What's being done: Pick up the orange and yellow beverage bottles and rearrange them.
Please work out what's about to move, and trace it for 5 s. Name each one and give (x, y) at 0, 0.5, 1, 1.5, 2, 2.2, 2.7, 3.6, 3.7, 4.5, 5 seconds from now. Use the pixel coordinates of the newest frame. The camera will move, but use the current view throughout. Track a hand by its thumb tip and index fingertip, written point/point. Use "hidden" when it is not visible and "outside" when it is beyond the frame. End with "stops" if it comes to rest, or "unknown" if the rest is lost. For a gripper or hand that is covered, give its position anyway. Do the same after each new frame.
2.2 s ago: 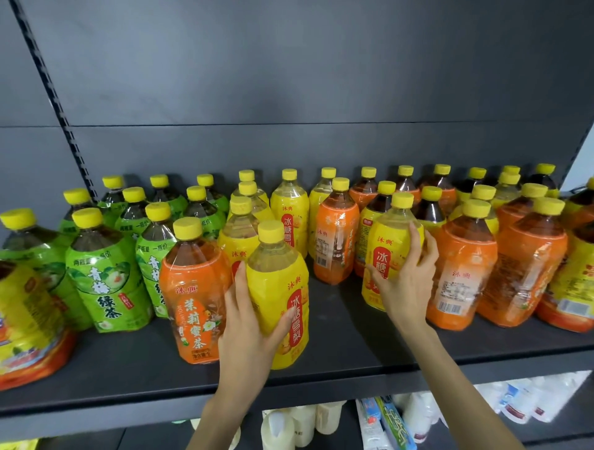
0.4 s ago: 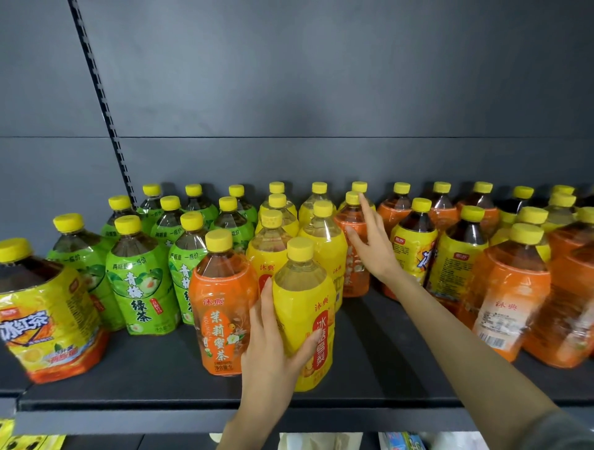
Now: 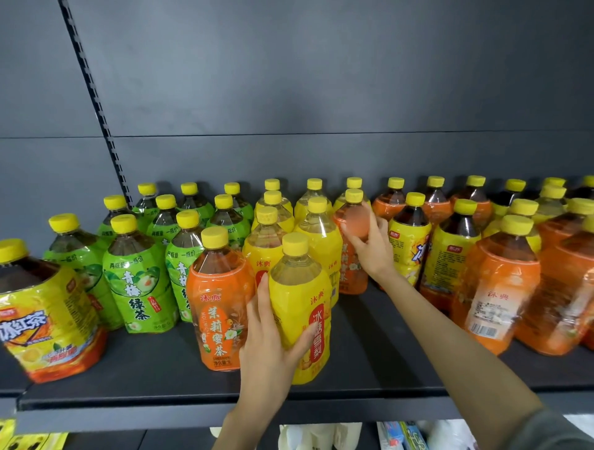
yellow pear drink bottle: (301, 310) (300, 310) (300, 309) (301, 309) (302, 310) (299, 310) (300, 310) (320, 270) stops
yellow pear drink bottle: (321, 246) (321, 246) (321, 246) (322, 237) (323, 232) stops
orange jasmine tea bottle: (354, 244) (391, 271) (405, 269) stops
orange jasmine tea bottle: (221, 302) (221, 302) (221, 302) (221, 302) (221, 302) (221, 302) (219, 302) (224, 302) (224, 305) (260, 346) (423, 377)
left hand: (320, 329)/(264, 275) (319, 327)/(268, 274) (320, 327)/(265, 274) (321, 328)/(262, 275) (320, 328)/(259, 272) (317, 328)/(261, 281) (245, 319)/(191, 287) (260, 332)/(186, 291) (260, 337)/(188, 294) (268, 407)/(249, 327) (420, 409)/(394, 331)
right hand: (345, 225)/(367, 199) (391, 249)/(417, 219) (364, 268)/(363, 240) (310, 263)/(346, 217) (321, 251)/(344, 213) (328, 247)/(323, 229) (281, 338)/(325, 264) (295, 283)/(336, 241) (297, 286)/(338, 242) (246, 363)/(289, 301) (420, 393)/(445, 324)

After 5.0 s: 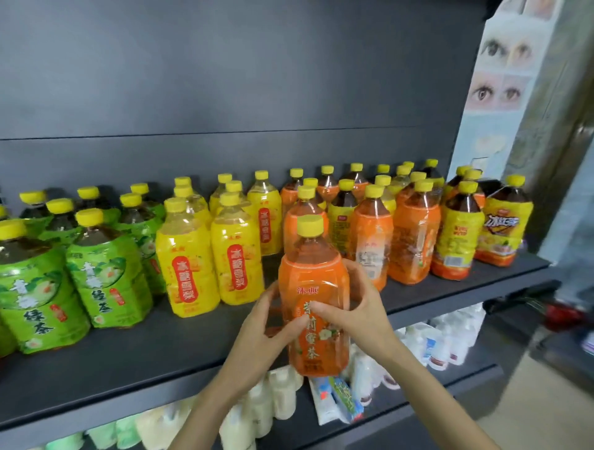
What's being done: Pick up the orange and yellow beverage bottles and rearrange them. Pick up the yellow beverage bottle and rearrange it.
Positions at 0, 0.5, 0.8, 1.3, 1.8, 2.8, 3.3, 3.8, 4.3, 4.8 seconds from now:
orange jasmine tea bottle: (315, 299) (454, 263) (446, 251) (414, 244) (411, 241) (397, 243) stops
orange jasmine tea bottle: (371, 238) (380, 236) (376, 236) (378, 223) stops
orange jasmine tea bottle: (414, 234) (414, 234) (414, 234) (414, 234) (442, 222) (431, 224) (428, 230) stops
yellow pear drink bottle: (384, 199) (384, 199) (384, 199) (384, 199) (384, 199) (384, 199) (385, 206) (391, 189) (398, 130) (399, 103)
left hand: (310, 316)/(294, 274) (401, 234)/(351, 204) (393, 238)/(360, 201) (417, 227)/(382, 199) (431, 232)/(392, 195) (415, 239)/(376, 202) (414, 240)/(377, 203) (428, 235)/(384, 198) (410, 157)/(363, 113) (399, 136)/(355, 89)
right hand: (311, 307)/(328, 261) (458, 270)/(458, 234) (445, 255)/(452, 225) (404, 244)/(425, 222) (428, 206)/(427, 186) (422, 211)/(420, 197) (373, 184)/(378, 168) (383, 163)/(385, 153) (393, 109)/(398, 83) (394, 80)/(395, 44)

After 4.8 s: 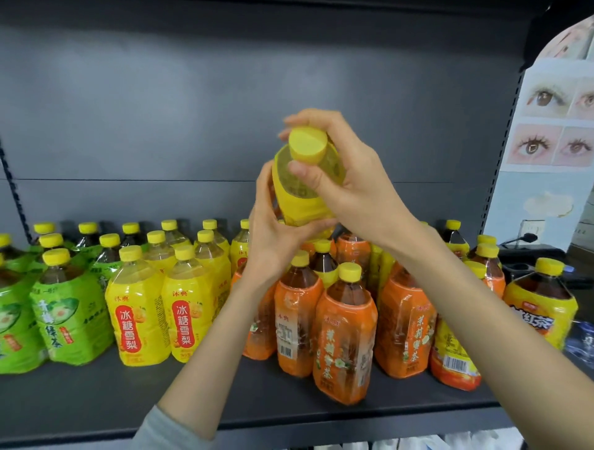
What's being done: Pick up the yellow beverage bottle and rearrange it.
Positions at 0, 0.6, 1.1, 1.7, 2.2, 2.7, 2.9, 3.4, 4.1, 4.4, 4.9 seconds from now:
orange jasmine tea bottle: (257, 320) (257, 320) (257, 320) (257, 320) (257, 320) (258, 300) (260, 300) (304, 300) stops
orange jasmine tea bottle: (298, 315) (294, 314) (293, 311) (327, 296) (336, 291) (342, 278) stops
yellow pear drink bottle: (307, 183) (167, 267) (201, 321) (217, 325) (219, 325) (218, 327) (217, 327) (222, 326) (234, 322) (239, 311) (244, 286)
left hand: (335, 213)/(285, 160) (201, 286)/(151, 242) (229, 335)/(184, 288) (240, 337)/(198, 297) (240, 336)/(194, 298) (238, 339)/(193, 299) (238, 340)/(191, 301) (244, 340)/(194, 305) (238, 352)/(211, 316) (203, 318)/(176, 285) (218, 320)/(187, 279)
right hand: (286, 161)/(285, 122) (289, 266)/(293, 248) (296, 271)/(305, 256) (339, 259)/(341, 248) (339, 259)/(330, 249) (246, 267)/(235, 250) (251, 264)/(248, 255) (305, 266)/(292, 257) (220, 318)/(245, 255) (228, 325)/(241, 264) (229, 295)/(236, 253)

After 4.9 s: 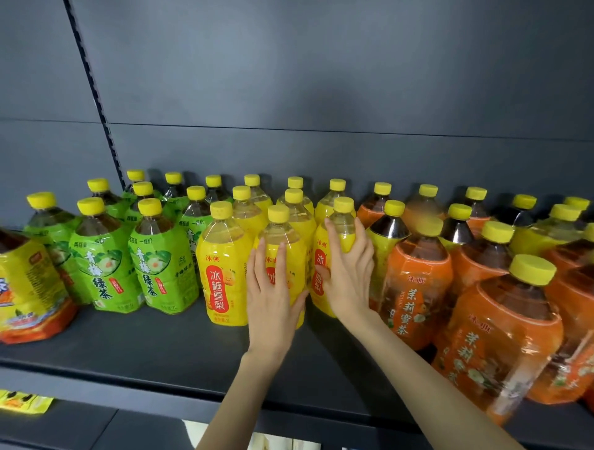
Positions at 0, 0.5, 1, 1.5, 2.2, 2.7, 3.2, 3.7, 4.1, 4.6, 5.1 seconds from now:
yellow pear drink bottle: (548, 235) (548, 235) (548, 235) (548, 235) (534, 251) (553, 234) (575, 160) (480, 117) (378, 252) (355, 288) (334, 276)
left hand: (307, 292)/(278, 244) (300, 299)/(279, 253) (325, 303)/(314, 275) (432, 232)/(414, 192) (448, 237)/(431, 206) (459, 238)/(437, 202) (559, 205)/(528, 126) (499, 161)/(460, 79) (385, 295)/(344, 212) (260, 278)/(189, 242) (261, 293)/(193, 254)
right hand: (317, 265)/(330, 219) (335, 260)/(333, 212) (377, 297)/(365, 274) (567, 228)/(560, 214) (543, 223)/(543, 203) (562, 192)/(563, 179) outside (541, 50)/outside (386, 272)/(410, 171) (336, 296)/(370, 232) (320, 278)/(360, 231)

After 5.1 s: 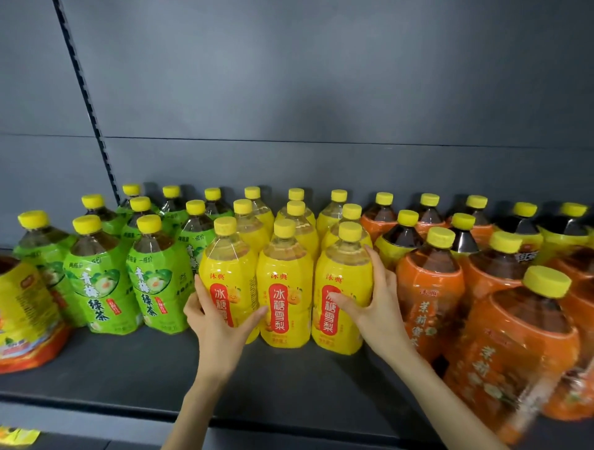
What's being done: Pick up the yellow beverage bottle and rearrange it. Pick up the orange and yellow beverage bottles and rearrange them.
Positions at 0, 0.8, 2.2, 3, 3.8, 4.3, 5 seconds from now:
orange jasmine tea bottle: (428, 295) (428, 295) (360, 335) (349, 329) stops
orange jasmine tea bottle: (513, 353) (513, 353) (520, 359) (535, 360) (548, 367) (554, 372) (458, 341)
yellow pear drink bottle: (343, 290) (361, 271) stops
yellow-label iced black tea bottle: (398, 243) (398, 243) (398, 243) (401, 268) (446, 309) (454, 323) (254, 341)
left hand: (267, 310)/(196, 272) (376, 309)/(333, 260) (384, 343)/(344, 270) (430, 252)/(389, 215) (473, 301)/(423, 250) (512, 317)/(432, 240) (278, 331)/(232, 295)
right hand: (329, 294)/(368, 244) (503, 350)/(494, 312) (514, 364)/(572, 300) (518, 367)/(586, 304) (524, 361)/(591, 307) (528, 365)/(593, 310) (432, 355)/(496, 293)

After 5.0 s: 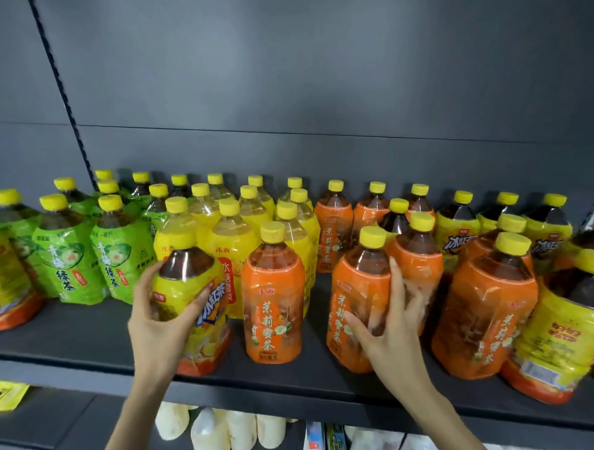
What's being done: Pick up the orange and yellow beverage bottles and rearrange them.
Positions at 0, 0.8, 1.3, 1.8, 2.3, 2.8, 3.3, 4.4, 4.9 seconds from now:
orange jasmine tea bottle: (359, 301) (338, 248) stops
orange jasmine tea bottle: (415, 269) (415, 269) (415, 269) (409, 275) (389, 280) (371, 277) (338, 269) stops
yellow-label iced black tea bottle: (191, 302) (202, 300) (205, 300) (208, 299) (210, 299) (210, 298) (210, 299) (207, 301) hidden
yellow-label iced black tea bottle: (394, 225) (394, 225) (394, 225) (394, 225) (394, 225) (394, 225) (394, 225) (402, 311) (462, 374)
left hand: (207, 291)/(167, 259) (215, 292)/(174, 258) (220, 292)/(176, 256) (224, 292)/(177, 258) (224, 292)/(178, 259) (226, 291)/(179, 258) (226, 292)/(179, 259) (231, 299)/(178, 261) unknown
right hand: (343, 314)/(392, 260) (338, 257)/(366, 219) (380, 288)/(388, 261) (378, 290)/(437, 257) (381, 303)/(436, 271) (358, 309)/(402, 268) (355, 283)/(371, 266) (382, 303)/(427, 264) (445, 357)/(475, 291)

